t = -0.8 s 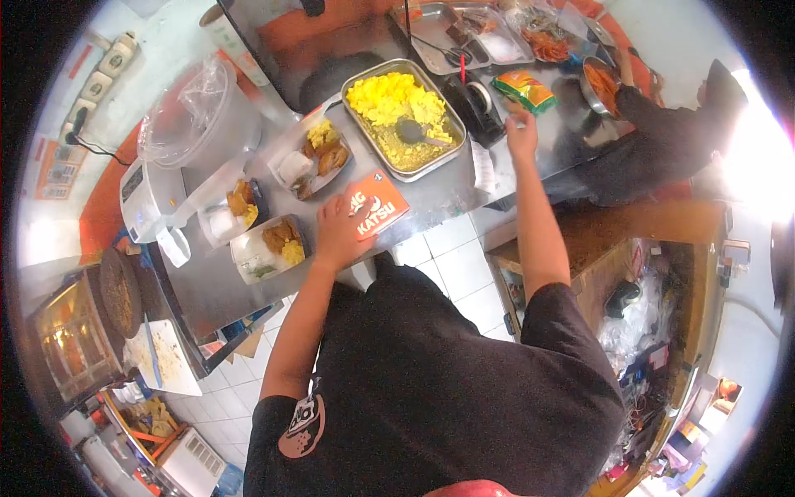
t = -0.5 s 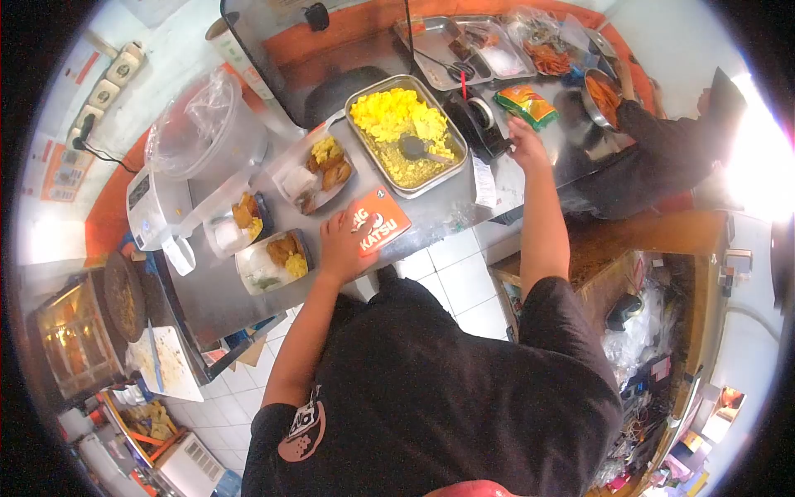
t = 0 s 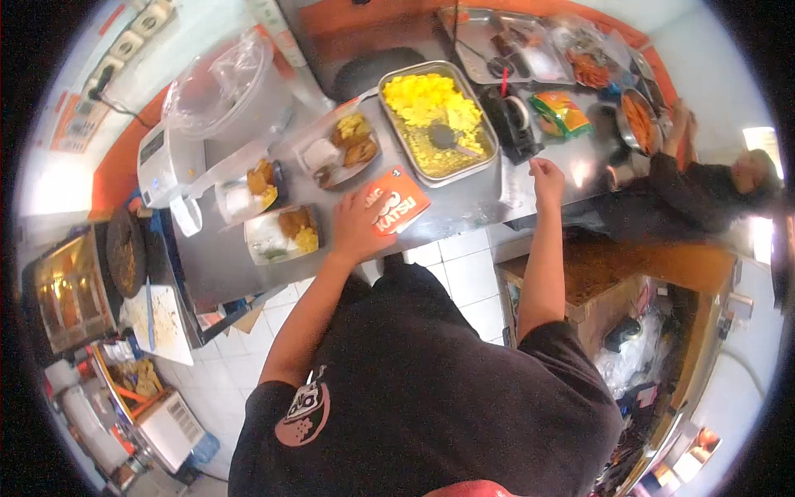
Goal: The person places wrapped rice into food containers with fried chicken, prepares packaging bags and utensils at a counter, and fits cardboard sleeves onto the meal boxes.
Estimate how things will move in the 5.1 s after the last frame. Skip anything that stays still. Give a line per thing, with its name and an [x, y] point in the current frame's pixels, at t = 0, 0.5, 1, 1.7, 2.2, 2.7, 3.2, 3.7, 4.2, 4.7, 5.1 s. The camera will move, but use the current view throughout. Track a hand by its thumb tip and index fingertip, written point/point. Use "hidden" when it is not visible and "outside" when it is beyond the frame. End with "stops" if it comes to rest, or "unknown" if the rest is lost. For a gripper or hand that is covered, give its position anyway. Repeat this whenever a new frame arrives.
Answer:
orange Mang Katsu meal box: [390, 204] [393, 220] stops
left hand: [390, 235]/[388, 191] [396, 249]/[367, 200] [384, 259]/[364, 216] [253, 280]/[252, 277] [248, 271]/[242, 263] [250, 259]/[248, 259] [254, 265]/[247, 260] [254, 267]/[249, 257] [271, 278]/[255, 253] [274, 280]/[259, 255] [273, 280]/[262, 259]
right hand: [529, 162]/[528, 162] [399, 230]/[418, 222] [399, 223]/[423, 205] [418, 259]/[427, 255] [322, 237]/[323, 228] [306, 237]/[317, 232] [302, 242]/[316, 239] [304, 241]/[312, 230] [306, 275]/[301, 233] [310, 269]/[307, 234] [313, 269]/[306, 243]

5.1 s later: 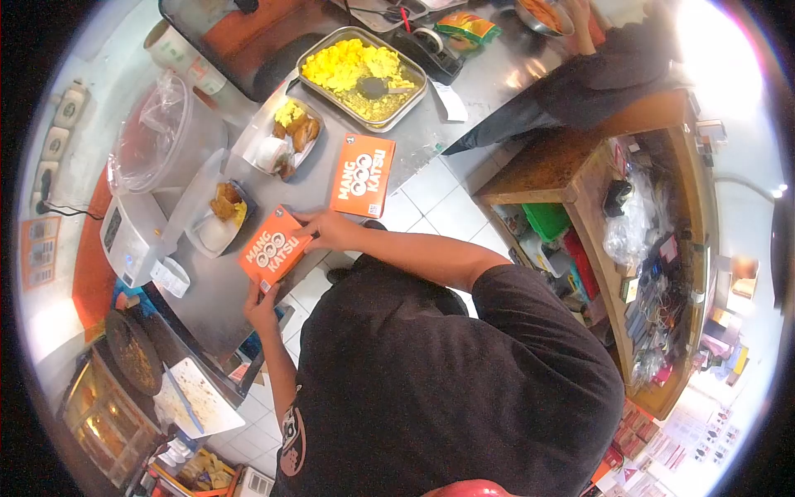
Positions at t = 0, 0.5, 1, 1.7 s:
left hand: [277, 288]/[258, 274] [277, 290]/[260, 277] [287, 292]/[266, 278] [298, 262]/[273, 233]
right hand: [310, 254]/[292, 233] [311, 250]/[290, 235] [311, 248]/[294, 238] [402, 173]/[395, 168]

